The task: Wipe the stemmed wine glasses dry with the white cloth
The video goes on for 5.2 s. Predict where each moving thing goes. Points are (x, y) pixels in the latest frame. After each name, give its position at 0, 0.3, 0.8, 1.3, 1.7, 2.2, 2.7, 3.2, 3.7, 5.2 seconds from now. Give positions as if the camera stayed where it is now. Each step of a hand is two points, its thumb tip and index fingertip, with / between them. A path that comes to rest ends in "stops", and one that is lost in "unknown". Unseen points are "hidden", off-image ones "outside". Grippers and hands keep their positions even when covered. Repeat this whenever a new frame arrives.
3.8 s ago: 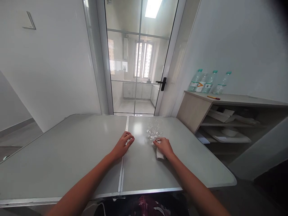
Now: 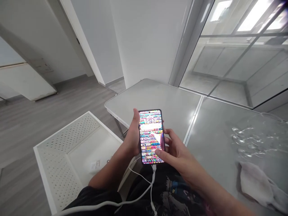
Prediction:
left hand: (135, 109)/(163, 118) (135, 110)/(164, 120) (137, 110)/(161, 119) (141, 111)/(160, 116) (140, 111)/(161, 118) (140, 111)/(160, 118) (141, 111)/(165, 123) (142, 111)/(165, 122) (143, 112)/(164, 122) (144, 112)/(163, 121)
right hand: (157, 150)/(157, 135) (155, 155)/(157, 135) (156, 148)/(157, 133) (158, 149)/(157, 134) (155, 161)/(156, 134) (154, 159)/(158, 134) (158, 145)/(157, 134) (158, 144)/(157, 134) (162, 143)/(158, 133) (155, 165)/(156, 134)

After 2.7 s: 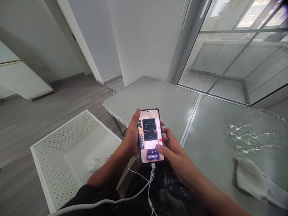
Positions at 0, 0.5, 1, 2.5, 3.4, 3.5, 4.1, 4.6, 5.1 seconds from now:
right hand: (156, 143)/(155, 132) (156, 142)/(155, 132) (159, 140)/(156, 131) (152, 163)/(154, 132) (155, 144)/(155, 132) (155, 144)/(155, 133) (156, 144)/(157, 127) (153, 143)/(157, 126) (152, 147)/(157, 126)

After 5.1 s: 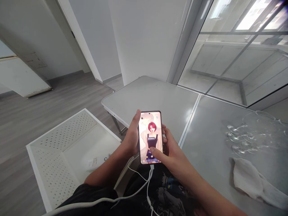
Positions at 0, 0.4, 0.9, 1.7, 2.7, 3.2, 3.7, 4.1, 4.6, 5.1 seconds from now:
left hand: (140, 110)/(165, 121) (139, 110)/(162, 120) (138, 111)/(162, 118) (140, 115)/(159, 117) (141, 114)/(160, 117) (141, 113)/(161, 118) (141, 114)/(160, 118) (142, 116)/(160, 118) (147, 132)/(159, 118) (143, 118)/(161, 121)
right hand: (151, 147)/(156, 126) (158, 142)/(155, 129) (153, 144)/(154, 135) (157, 141)/(155, 135) (156, 142)/(155, 135) (157, 142)/(154, 135) (155, 143)/(154, 137) (158, 142)/(154, 135) (159, 141)/(154, 132) (160, 138)/(155, 132)

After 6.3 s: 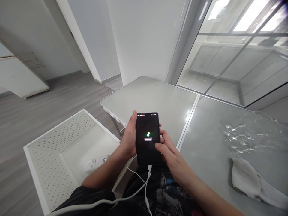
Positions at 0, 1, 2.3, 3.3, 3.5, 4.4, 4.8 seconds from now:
right hand: (156, 140)/(152, 132) (159, 136)/(153, 129) (157, 137)/(152, 131) (155, 146)/(151, 131) (153, 147)/(150, 131) (155, 145)/(150, 128) (153, 148)/(150, 129)

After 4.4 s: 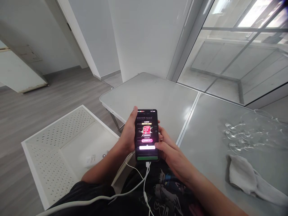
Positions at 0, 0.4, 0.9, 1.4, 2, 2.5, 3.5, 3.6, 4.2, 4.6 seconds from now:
right hand: (155, 142)/(150, 125) (152, 145)/(150, 126) (150, 142)/(150, 125) (148, 159)/(150, 126) (142, 151)/(152, 125) (142, 152)/(152, 126) (148, 143)/(150, 128) (146, 148)/(151, 127) (145, 146)/(151, 128) (150, 154)/(150, 126)

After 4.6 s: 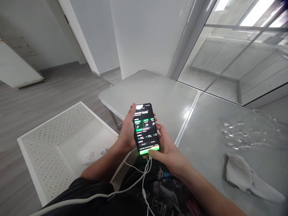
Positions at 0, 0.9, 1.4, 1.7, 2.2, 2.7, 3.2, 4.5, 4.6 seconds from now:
right hand: (149, 152)/(149, 124) (154, 130)/(151, 121) (155, 133)/(152, 122) (145, 150)/(150, 125) (146, 152)/(149, 124) (149, 148)/(150, 127) (150, 152)/(149, 128) stops

